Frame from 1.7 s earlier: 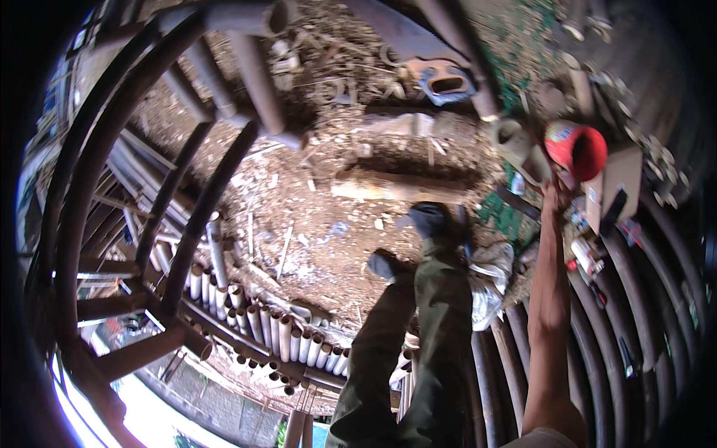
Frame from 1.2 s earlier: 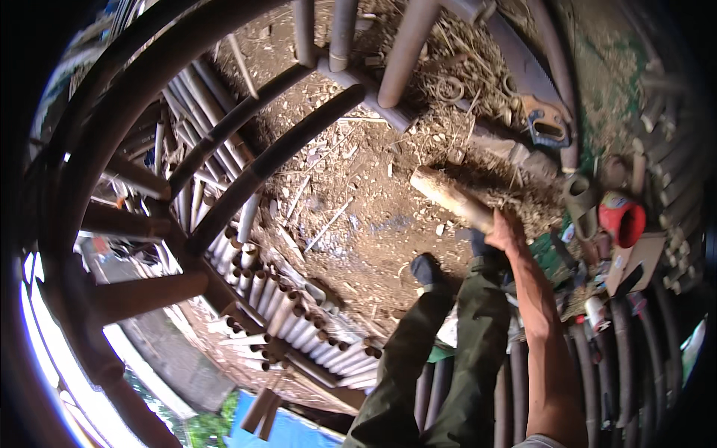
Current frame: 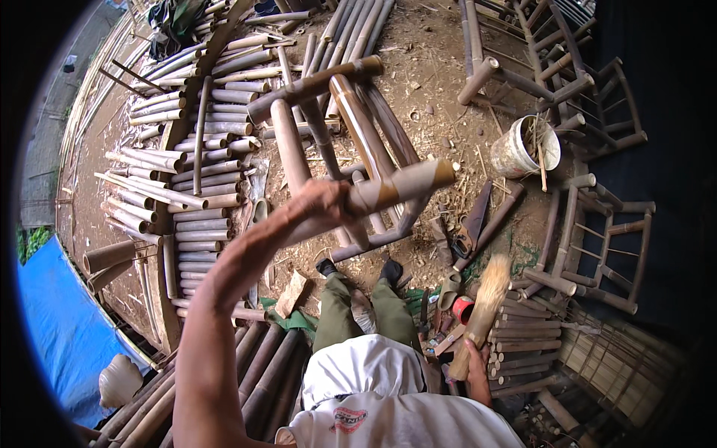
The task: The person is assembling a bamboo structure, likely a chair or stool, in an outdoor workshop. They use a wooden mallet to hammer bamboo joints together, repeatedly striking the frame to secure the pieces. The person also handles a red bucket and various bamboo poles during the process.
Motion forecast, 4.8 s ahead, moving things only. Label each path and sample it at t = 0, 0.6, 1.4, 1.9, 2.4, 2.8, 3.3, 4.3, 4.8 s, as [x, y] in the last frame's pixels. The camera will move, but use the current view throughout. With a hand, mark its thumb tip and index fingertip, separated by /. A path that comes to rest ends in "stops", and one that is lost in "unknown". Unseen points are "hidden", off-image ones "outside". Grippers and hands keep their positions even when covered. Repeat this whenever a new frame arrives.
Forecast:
frayed wooden club mallet: [482, 316] [420, 278] [351, 283] [331, 305] [468, 289] [472, 284] [481, 267] [429, 259] [429, 252]
bamboo chair frame: [350, 157] [349, 194] [336, 214] [331, 220] [357, 207] [392, 191] [410, 188] [385, 205] [384, 198]
left hand: [356, 223]/[348, 200] [365, 299]/[353, 261] [306, 280]/[307, 286] [308, 292]/[300, 285] [359, 282]/[343, 258] [452, 254]/[447, 228] [467, 239]/[462, 209] [429, 275]/[434, 243] [436, 272]/[435, 239]
right hand: [465, 342]/[469, 339] [405, 325]/[441, 304] [360, 328]/[380, 297] [356, 341]/[369, 308] [441, 308]/[454, 303] [493, 276]/[468, 276] [503, 258]/[484, 266] [445, 306]/[468, 281] [445, 303]/[463, 279]

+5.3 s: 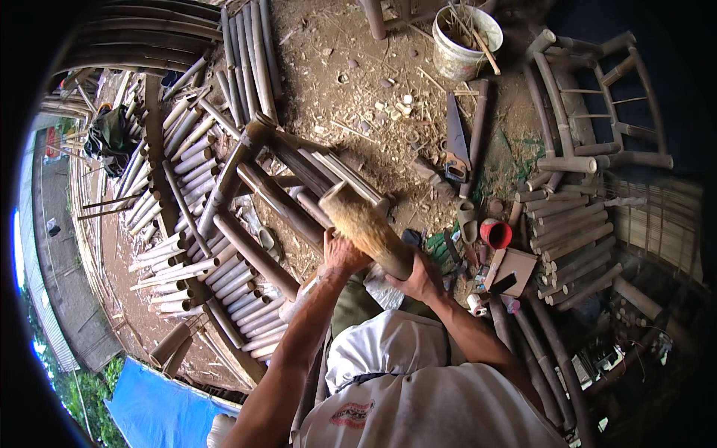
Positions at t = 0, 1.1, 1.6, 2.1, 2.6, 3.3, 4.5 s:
frayed wooden club mallet: [370, 234] [241, 153] [262, 175] [368, 271] [371, 263] [321, 310] [289, 339]
bamboo chair frame: [289, 213] [263, 244] [263, 244] [268, 254] [270, 254] [258, 258] [272, 253]
left hand: [370, 252]/[360, 225] [300, 241]/[274, 249] [298, 239]/[272, 245] [277, 303]/[255, 308] [279, 306]/[256, 311] [276, 317]/[275, 319] [289, 322]/[281, 313]
right hand: [383, 283]/[400, 249] [258, 180]/[262, 138] [270, 209]/[284, 174] [368, 314]/[389, 280] [363, 307]/[383, 279] [319, 345]/[344, 323] [307, 353]/[309, 326]

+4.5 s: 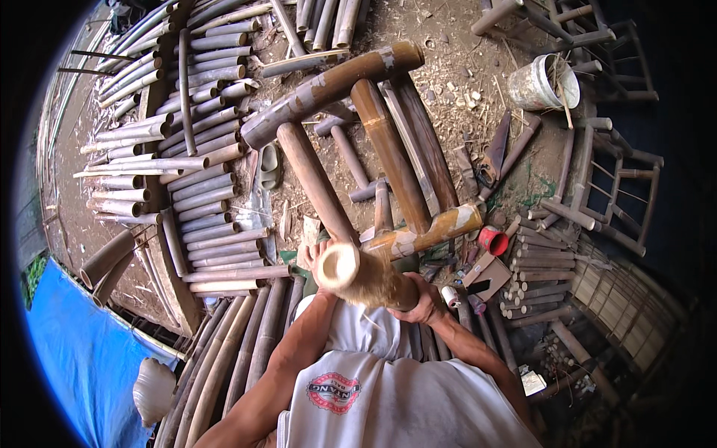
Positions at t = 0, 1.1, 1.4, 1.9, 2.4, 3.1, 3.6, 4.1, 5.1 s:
frayed wooden club mallet: [367, 280] [376, 274] [422, 256] [509, 219] [527, 215] [503, 224] [480, 258] [396, 254] [327, 78]
bamboo chair frame: [364, 162] [367, 161] [379, 161] [412, 140] [418, 142] [393, 145] [380, 151] [371, 156] [371, 147]
left hand: [344, 255]/[335, 241] [347, 256]/[338, 241] [363, 246]/[338, 228] [433, 241]/[423, 209] [433, 236]/[425, 217] [412, 247]/[405, 227] [360, 213]/[334, 214] [358, 219]/[330, 218] [346, 149]/[310, 150]
right hand: [392, 303]/[410, 269] [402, 300]/[417, 267] [427, 293]/[448, 269] [491, 251]/[513, 239] [496, 241]/[517, 229] [482, 249]/[498, 243] [453, 298]/[484, 276] [412, 296]/[432, 264] [317, 106]/[354, 72]

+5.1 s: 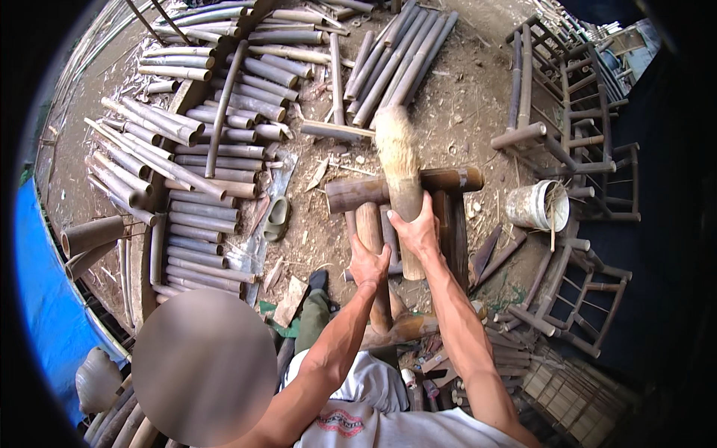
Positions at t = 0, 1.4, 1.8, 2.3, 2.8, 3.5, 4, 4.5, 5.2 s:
frayed wooden club mallet: [402, 185] [498, 188] [419, 175] [453, 234] [428, 335] [457, 333] [499, 314] [490, 356] [460, 407]
bamboo chair frame: [409, 249] [417, 244] [410, 248] [399, 250] [421, 247] [436, 250] [444, 248] [454, 253] [475, 260]
left hand: [388, 244]/[353, 232] [385, 236]/[352, 224] [381, 242]/[346, 231] [378, 237]/[344, 225] [415, 340]/[425, 314] [419, 335]/[422, 314] [433, 332]/[431, 310] [452, 327]/[452, 304] [479, 244]/[485, 221]
right hand: [390, 210]/[423, 186] [482, 206]/[505, 201] [399, 219]/[436, 191] [432, 278]/[454, 252] [420, 368]/[444, 349] [442, 366]/[463, 348] [481, 336]/[499, 329] [472, 366]/[486, 364] [462, 390]/[470, 391]

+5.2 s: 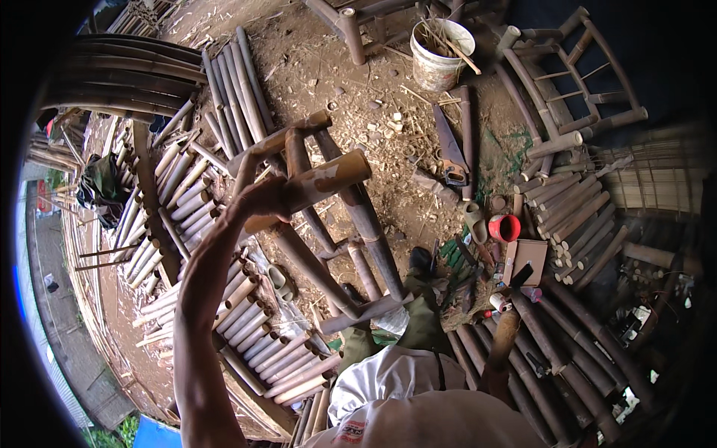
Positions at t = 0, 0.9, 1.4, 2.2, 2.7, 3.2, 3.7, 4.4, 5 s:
frayed wooden club mallet: [503, 339] [511, 269] [542, 197] [384, 15] [314, 46] [315, 70] [309, 80] [313, 80] [322, 68]
bamboo chair frame: [319, 224] [315, 149] [329, 116] [295, 108] [308, 134] [319, 147] [321, 152] [322, 153] [332, 159]
left hand: [288, 220]/[287, 192] [285, 106]/[285, 88] [327, 120]/[312, 127] [327, 62]/[321, 86] [335, 95]/[345, 93] [342, 103]/[354, 97] [348, 103]/[357, 99] [343, 106]/[361, 99] [346, 103]/[370, 107]
right hand: [490, 321]/[507, 312] [489, 243]/[501, 232] [508, 182]/[514, 174] [400, 9]/[397, 4] [330, 29]/[318, 32] [328, 49]/[308, 58] [322, 57]/[301, 68] [325, 56]/[305, 67] [332, 44]/[314, 55]

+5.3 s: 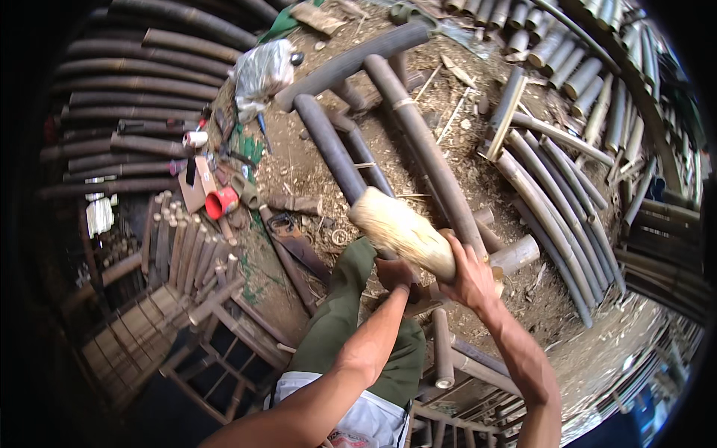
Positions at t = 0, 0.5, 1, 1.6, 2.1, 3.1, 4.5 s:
frayed wooden club mallet: [412, 239] [365, 256] [436, 232] [523, 364] [550, 281] [545, 261] [548, 265]
bamboo chair frame: [392, 168] [392, 168] [391, 167] [477, 186] [519, 209] [507, 201] [507, 197]
left hand: [399, 255]/[386, 259] [406, 253]/[393, 247] [404, 248]/[384, 254] [499, 299]/[493, 265] [510, 283]/[506, 270] [504, 280]/[494, 264] [505, 283]/[498, 266]
right hand: [441, 286]/[451, 239] [405, 280]/[384, 233] [428, 290]/[463, 253] [518, 369]/[515, 364] [541, 302]/[549, 288] [546, 271]/[541, 260] [546, 285]/[545, 265]

